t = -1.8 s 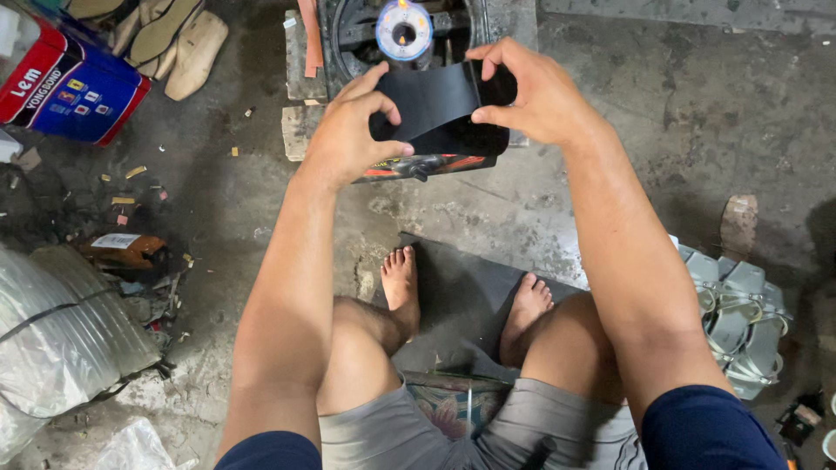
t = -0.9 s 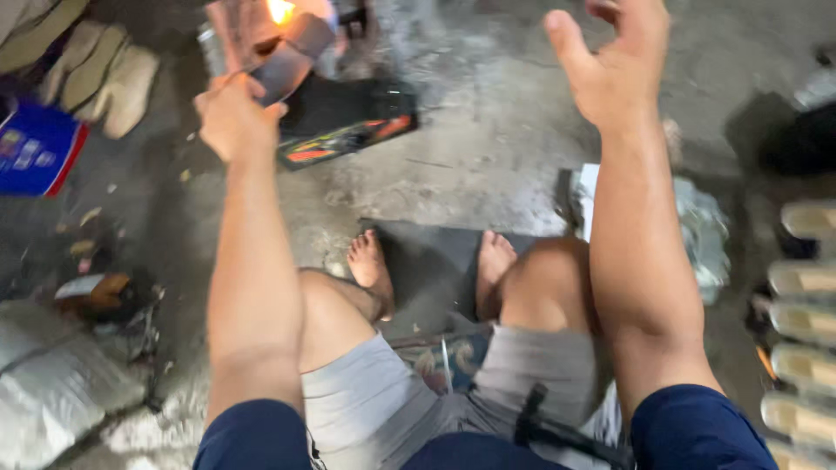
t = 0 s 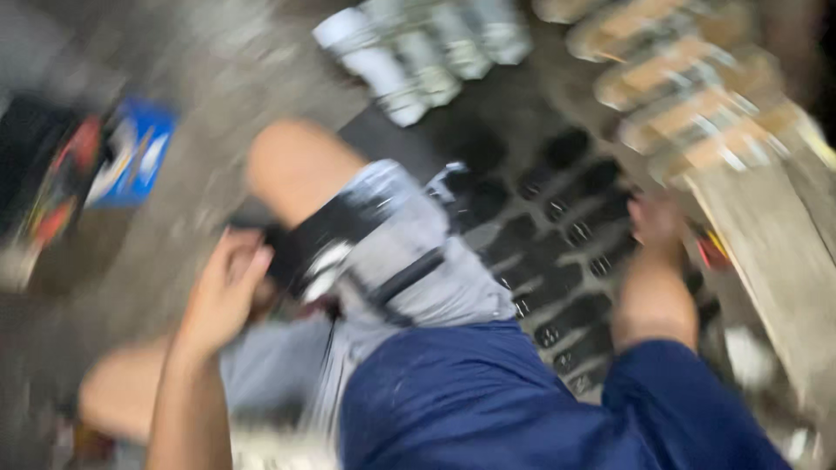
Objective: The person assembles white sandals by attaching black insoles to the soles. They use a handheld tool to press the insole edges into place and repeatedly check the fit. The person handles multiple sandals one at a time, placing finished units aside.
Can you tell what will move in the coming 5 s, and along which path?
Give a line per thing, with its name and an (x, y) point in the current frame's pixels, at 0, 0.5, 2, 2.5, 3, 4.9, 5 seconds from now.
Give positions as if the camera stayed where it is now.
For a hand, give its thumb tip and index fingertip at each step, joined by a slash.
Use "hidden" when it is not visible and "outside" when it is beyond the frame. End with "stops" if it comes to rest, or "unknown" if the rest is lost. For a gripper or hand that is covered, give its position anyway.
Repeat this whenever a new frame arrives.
black sandal sole: (333, 235) (343, 235) (367, 237) stops
white strappy sandal: (699, 146) (608, 215) outside outside outside hidden hidden
left hand: (266, 255)/(258, 240) (270, 260)/(251, 233) (160, 369)/(141, 353) (142, 370)/(114, 378) (159, 366)/(233, 336) (222, 249)/(191, 220) (224, 252)/(191, 224)
right hand: (659, 161)/(658, 159) (622, 146)/(627, 150) (364, 324)/(349, 306) (361, 338)/(351, 329) (301, 204)/(290, 206) unknown

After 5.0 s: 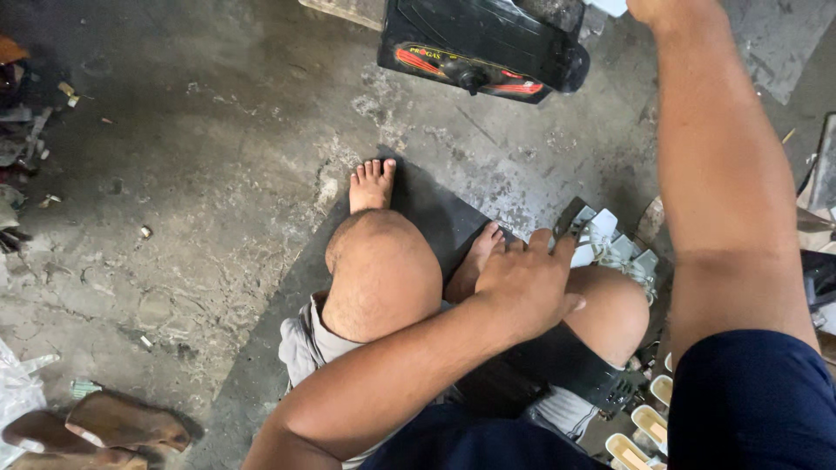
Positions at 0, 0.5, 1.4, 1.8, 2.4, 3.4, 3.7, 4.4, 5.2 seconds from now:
black sandal sole: (564, 363) (564, 363) (687, 426) (700, 441) (603, 420) (571, 428) (569, 428) (534, 391) (554, 396)
white strappy sandal: hidden (582, 163) (550, 363) (541, 360) (590, 377) (575, 442) (581, 444) (591, 383) (568, 380)
left hand: (578, 308)/(564, 251) (552, 196)/(467, 98) (558, 391)/(534, 324) (564, 400)/(531, 327) (578, 396)/(573, 306) (592, 408)/(610, 368) (602, 413)/(610, 370) (542, 346)/(537, 313) (542, 436)/(518, 403)

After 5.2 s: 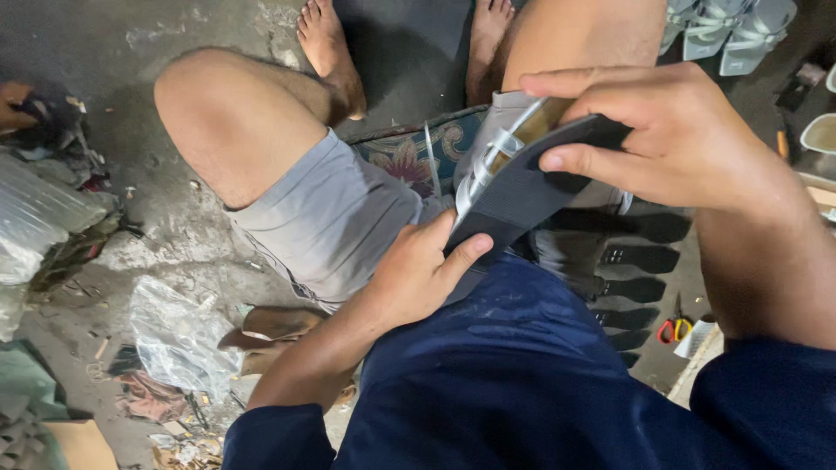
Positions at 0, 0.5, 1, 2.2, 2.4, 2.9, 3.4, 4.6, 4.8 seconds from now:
black sandal sole: (520, 193) (525, 198) (523, 218) (521, 245) (525, 251) (466, 216) (480, 174) (481, 149) (490, 150)
white strappy sandal: (489, 163) (501, 147) (516, 166) (516, 217) (519, 225) (466, 166) (476, 214) (492, 170) (509, 172)
left hand: (485, 241)/(470, 217) (490, 200)/(468, 127) (490, 207)/(478, 164) (469, 251)/(470, 228) (475, 262)/(475, 238) (457, 173)/(431, 171) (360, 150)/(344, 107) (516, 180)/(525, 154) (509, 182)/(518, 158)
right hand: (551, 171)/(572, 138) (548, 176)/(576, 138) (597, 171)/(596, 149) (584, 217)/(589, 194) (579, 232)/(590, 211) (501, 208)/(514, 173) (556, 204)/(560, 163) (561, 174)/(565, 149) (567, 182)/(566, 151)

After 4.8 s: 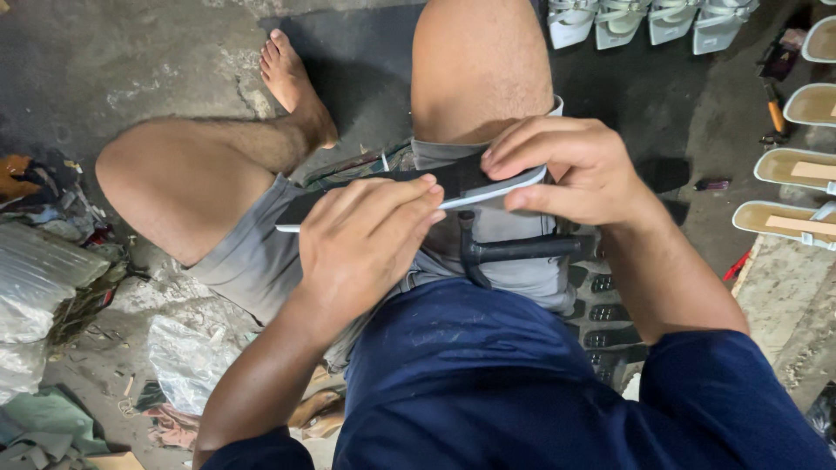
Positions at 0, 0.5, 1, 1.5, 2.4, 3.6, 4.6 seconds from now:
black sandal sole: (415, 187) (415, 184) (504, 253) (425, 244) (415, 183) (428, 183) hidden
white strappy sandal: (438, 205) (422, 204) (501, 286) (436, 347) (413, 245) (428, 217) (458, 87)
left hand: (438, 215)/(437, 194) (433, 216)/(425, 193) (467, 267)/(463, 236) (448, 353)/(412, 322) (390, 297)/(343, 274) (416, 249)/(387, 235) (369, 214)/(369, 182)
right hand: (501, 205)/(495, 176) (520, 185)/(510, 172) (624, 319)/(595, 271) (473, 366)/(456, 321) (414, 273)/(392, 220) (436, 212)/(436, 194) (454, 197)/(447, 149)

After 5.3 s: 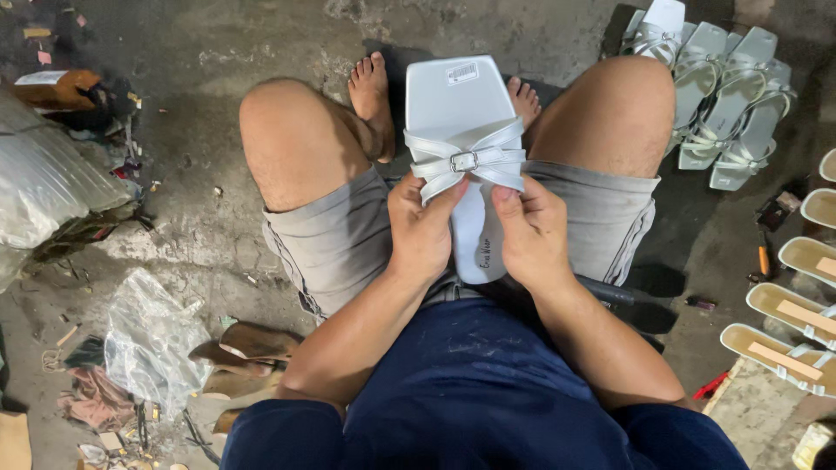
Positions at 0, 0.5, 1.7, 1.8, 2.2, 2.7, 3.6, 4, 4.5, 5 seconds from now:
white strappy sandal: (466, 167) (463, 217) (428, 238) (429, 236) (432, 233) (436, 233) (434, 244) stops
black-handled hammer: (594, 287) hidden (619, 264) (579, 285) (533, 299) (540, 279) (533, 265) (532, 252) (533, 245) (539, 228)
left hand: (462, 188)/(462, 172) (443, 189)/(450, 153) (433, 305)/(436, 172) (436, 300)/(436, 168) (445, 302)/(437, 166) (451, 290)/(444, 180) (448, 269)/(446, 194) (429, 299)/(420, 149) (437, 259)/(424, 165) (443, 254)/(431, 161)
right hand: (499, 189)/(486, 178) (501, 232)/(498, 225) (561, 265)/(574, 227) (530, 295)/(531, 270) (486, 305)/(488, 288) (482, 298)/(478, 284) (478, 278)/(479, 263) (478, 266)/(477, 252) (480, 266)/(477, 248) (485, 254)/(474, 237)

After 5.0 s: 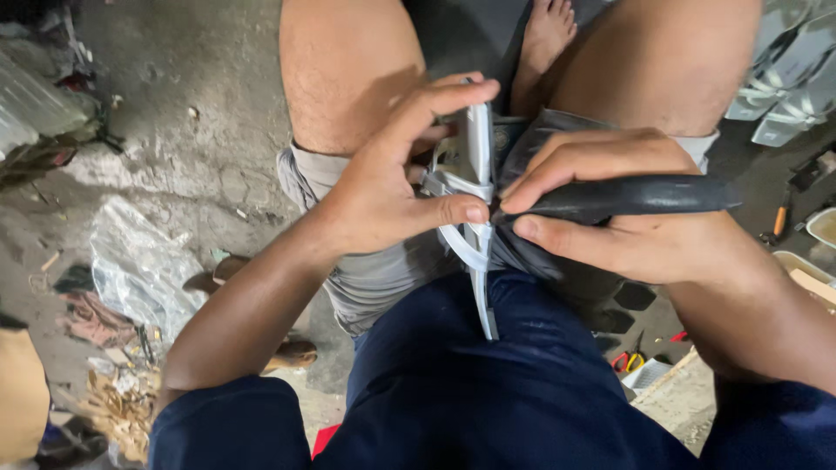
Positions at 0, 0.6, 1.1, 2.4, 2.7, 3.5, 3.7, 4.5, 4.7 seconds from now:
black sandal sole: (492, 209) (534, 182) (537, 189) (515, 225) (507, 226) (487, 212) (483, 202) (490, 198) (488, 191)
white strappy sandal: (473, 209) (509, 180) (513, 194) (499, 221) (491, 223) (478, 214) (478, 207) (485, 202) (484, 194)
black-handled hammer: (611, 198) (650, 206) (651, 232) (601, 271) (588, 261) (597, 259) (585, 261) (586, 249) (582, 265)
left hand: (483, 222)/(481, 98) (516, 231)/(529, 132) (524, 222)/(537, 161) (501, 267)/(543, 182) (500, 263)/(538, 193) (499, 281)/(523, 180) (493, 294)/(519, 172) (500, 268)/(531, 187) (507, 246)/(523, 186)
right hand: (537, 226)/(526, 203) (565, 242)/(556, 222) (569, 234)/(578, 212) (538, 267)/(542, 256) (530, 264)/(533, 254) (537, 279)/(533, 266) (529, 286)/(521, 270) (529, 275)/(518, 257) (516, 269)/(539, 224)

